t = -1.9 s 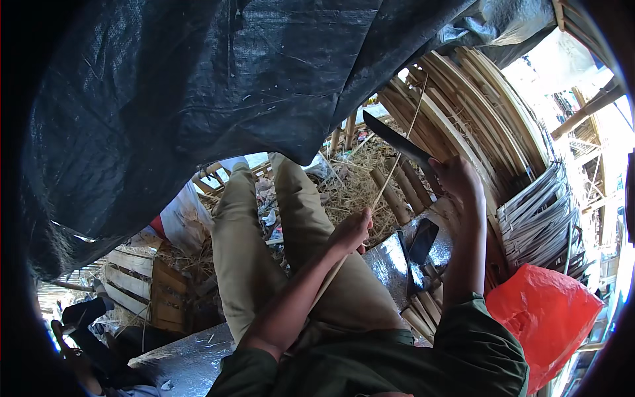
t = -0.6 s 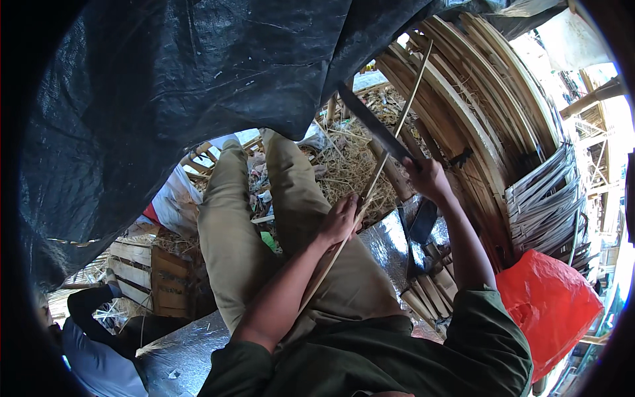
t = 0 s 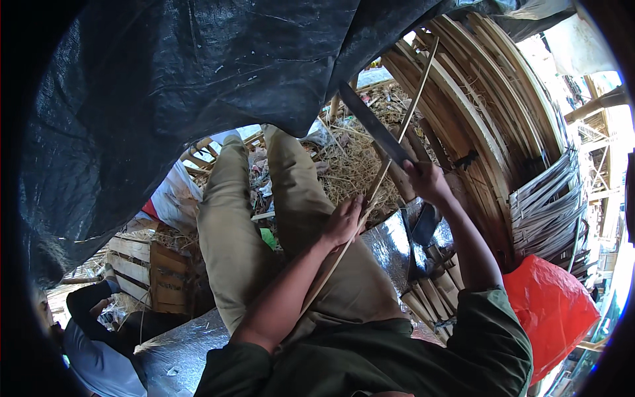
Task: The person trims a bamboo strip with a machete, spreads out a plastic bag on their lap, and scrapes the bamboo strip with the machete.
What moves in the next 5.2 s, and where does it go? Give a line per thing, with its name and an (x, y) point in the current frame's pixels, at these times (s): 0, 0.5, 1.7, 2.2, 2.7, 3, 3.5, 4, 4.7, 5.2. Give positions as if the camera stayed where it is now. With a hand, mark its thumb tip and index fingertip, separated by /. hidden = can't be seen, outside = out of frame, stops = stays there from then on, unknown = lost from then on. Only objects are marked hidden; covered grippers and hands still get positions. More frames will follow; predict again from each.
dark-bladed machete: (382, 135) (404, 120) (372, 146) (385, 135) (368, 148) (367, 154) (388, 135) (362, 156) (363, 159) (358, 165)
right hand: (407, 162)/(415, 176) (419, 149)/(425, 164) (401, 167)/(409, 174) (405, 162)/(413, 176) (403, 167)/(411, 179) (399, 174)/(407, 183) (408, 164)/(411, 180) (399, 174)/(403, 188) (401, 176)/(406, 188) (388, 182)/(400, 201)

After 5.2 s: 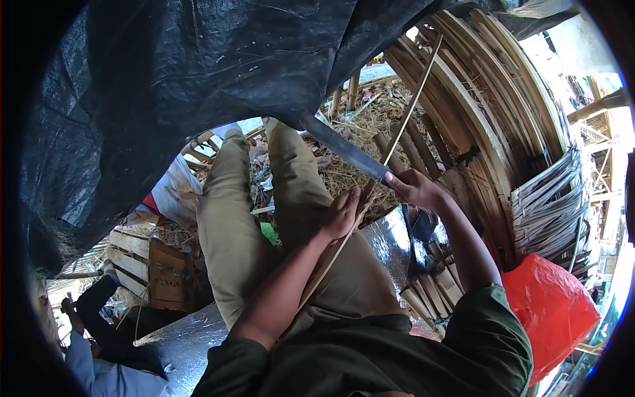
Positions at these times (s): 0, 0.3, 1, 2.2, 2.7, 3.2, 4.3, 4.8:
dark-bladed machete: (357, 159) (351, 160) (373, 169) (379, 164) (380, 168) (368, 159) (431, 165) (430, 99)
right hand: (387, 176)/(400, 195) (378, 178)/(398, 188) (392, 191)/(397, 222) (393, 189)/(394, 219) (395, 186)/(396, 218) (382, 186)/(385, 201) (417, 194)/(410, 227) (434, 132)/(427, 156)

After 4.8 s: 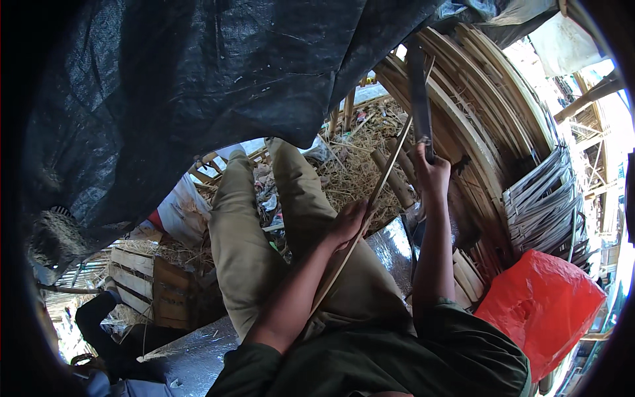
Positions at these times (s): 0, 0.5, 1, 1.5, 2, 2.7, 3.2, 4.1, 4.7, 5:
dark-bladed machete: (422, 114) (396, 125) (392, 132) (386, 141) (394, 132) (374, 147) (370, 151) (344, 187) (380, 146) (417, 150)
right hand: (427, 143)/(422, 166) (410, 150)/(420, 169) (407, 156)/(416, 169) (403, 172)/(415, 186) (407, 160)/(413, 171) (398, 166)/(406, 178) (396, 171)/(402, 181) (376, 195)/(387, 211) (399, 165)/(401, 192) (423, 182)/(429, 205)

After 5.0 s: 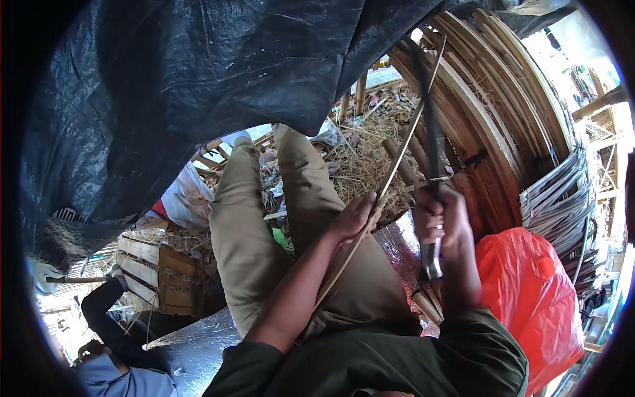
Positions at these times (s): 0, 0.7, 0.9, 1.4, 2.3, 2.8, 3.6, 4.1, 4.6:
dark-bladed machete: (433, 144) (428, 152) (429, 150) (426, 140) (380, 152) (379, 160) (388, 168) (376, 160) (388, 177)
right hand: (437, 179)/(442, 206) (421, 176)/(428, 197) (422, 177)/(431, 192) (428, 173)/(437, 191) (415, 174)/(410, 201) (400, 186)/(400, 216) (411, 189)/(409, 219) (389, 192)/(393, 218) (399, 196)/(394, 225)

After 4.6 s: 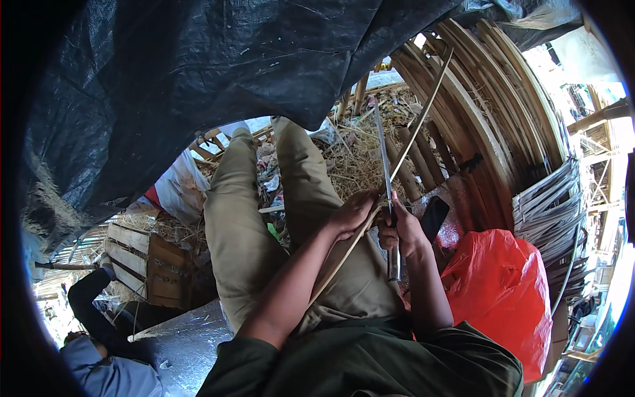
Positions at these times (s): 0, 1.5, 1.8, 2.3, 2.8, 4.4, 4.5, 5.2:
dark-bladed machete: (386, 174) (407, 126) (406, 128) (389, 146) (385, 164) (385, 174) stops
left hand: (376, 191)/(382, 208) (377, 192)/(377, 209) (378, 192)/(376, 210) (376, 193)/(375, 210) (375, 216)/(384, 204) stops
right hand: (396, 193)/(390, 221) (420, 154)/(424, 175) (416, 157)/(421, 174) (403, 177)/(404, 196) (400, 201)/(404, 221) (386, 204)/(400, 219) (383, 207)/(400, 219) (405, 209)/(406, 223)

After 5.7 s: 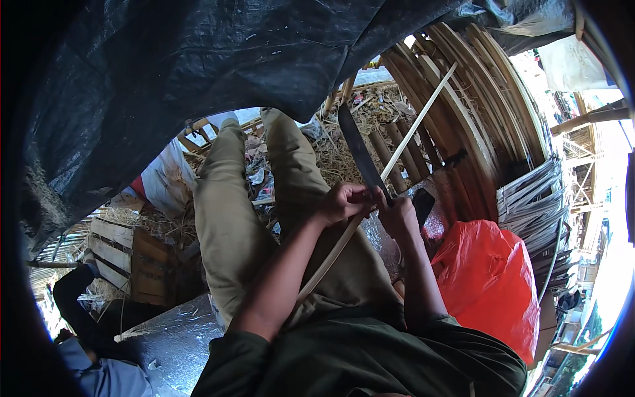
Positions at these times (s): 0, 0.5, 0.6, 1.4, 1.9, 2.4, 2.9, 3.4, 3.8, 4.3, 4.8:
long thin bamboo strip: (374, 191) (374, 190) (377, 189) (382, 180) (368, 189) (359, 202) (359, 196) (341, 187) (359, 190) (344, 174) (374, 176)
dark-bladed machete: (365, 164) (376, 159) (386, 138) (397, 134) (376, 135) (342, 180) (385, 128) (362, 149) (385, 132) (445, 137) (477, 122)
left hand: (370, 207)/(373, 201) (368, 210)/(375, 200) (371, 207)/(377, 197) (371, 185)/(381, 209) (356, 183)/(375, 205) (352, 223)/(348, 240) (349, 247)/(347, 235) (336, 237)/(334, 231) (339, 247)/(337, 241) (333, 239)/(327, 233) (349, 248)/(342, 242)
right hand: (374, 191)/(389, 212) (386, 182)/(383, 212) (396, 171)/(395, 202) (408, 176)/(416, 177) (399, 182)/(405, 180) (386, 202)/(387, 203) (411, 163)/(410, 161) (395, 178)/(393, 178) (413, 166)/(412, 166) (429, 169)/(429, 178) (478, 140)/(479, 140)

